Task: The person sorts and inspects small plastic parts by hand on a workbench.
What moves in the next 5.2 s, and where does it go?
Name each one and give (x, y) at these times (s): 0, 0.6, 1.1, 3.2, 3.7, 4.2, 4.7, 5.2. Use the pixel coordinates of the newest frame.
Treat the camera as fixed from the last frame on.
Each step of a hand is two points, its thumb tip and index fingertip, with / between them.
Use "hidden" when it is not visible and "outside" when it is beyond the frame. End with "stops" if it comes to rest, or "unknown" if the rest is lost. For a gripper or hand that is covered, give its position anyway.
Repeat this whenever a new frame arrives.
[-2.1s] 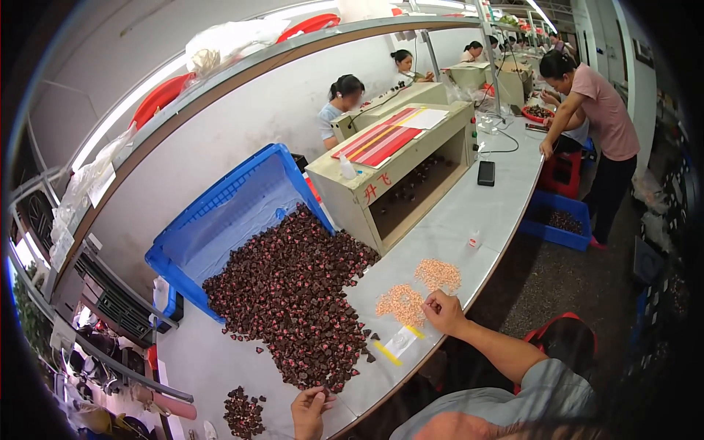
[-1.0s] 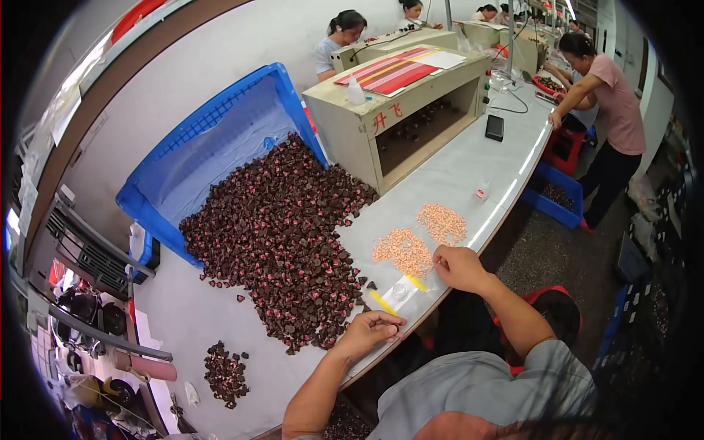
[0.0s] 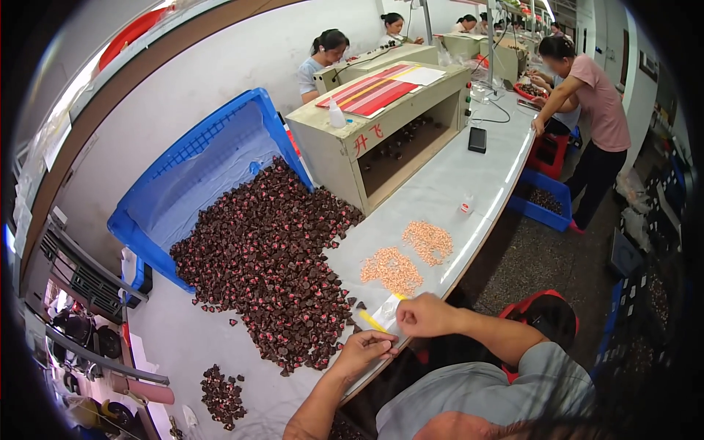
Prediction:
small dark brown and pink plastic part: (392, 344) (390, 347) (391, 344) (391, 332) (386, 333) stops
left hand: (388, 342)/(391, 338) (388, 340)/(391, 341) (388, 341)/(392, 338) (383, 333)/(390, 326) stops
right hand: (406, 318)/(409, 313) (395, 340)/(396, 336) (398, 331)/(400, 327) (403, 303)/(405, 299) (393, 329)/(394, 324) (397, 315)/(400, 312) (441, 262)/(442, 261) (437, 265)/(439, 263)

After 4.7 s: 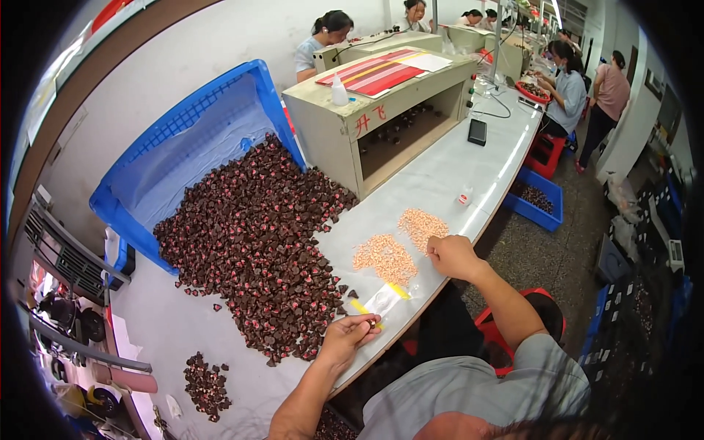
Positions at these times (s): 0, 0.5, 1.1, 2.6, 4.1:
left hand: (367, 323)/(374, 317) (369, 324)/(375, 318) (374, 330)/(380, 329) (380, 329)/(386, 324) (371, 329)/(377, 326)
right hand: (434, 252)/(434, 251) (430, 255)/(432, 253) (385, 329)/(380, 323) (392, 295)/(395, 291) (375, 326)/(379, 311)

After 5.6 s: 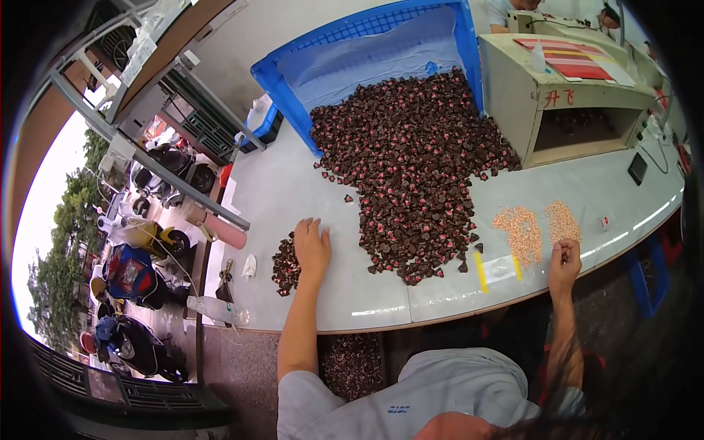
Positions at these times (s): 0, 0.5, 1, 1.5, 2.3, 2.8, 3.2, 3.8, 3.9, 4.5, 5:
small dark brown and pink plastic part: hidden hidden hidden hidden hidden (448, 277) (457, 288) (467, 293) (467, 295) (470, 297) (472, 299)
left hand: (328, 229)/(319, 218) (401, 210)/(386, 183) (344, 166)/(325, 155) (372, 192)/(363, 178) (434, 282)/(435, 274) (450, 282)/(447, 276) (457, 292)/(462, 284) (465, 296)/(473, 289) (464, 297)/(472, 291) unknown
right hand: (558, 243)/(559, 244) (555, 243)/(557, 244) (553, 246)/(555, 247) (555, 246)/(556, 247) (551, 244)/(553, 245) (551, 243)/(553, 245) (551, 244)/(553, 246) (541, 270)/(541, 265) (540, 270)/(540, 264) (539, 269)/(540, 267) (494, 294)/(498, 290)

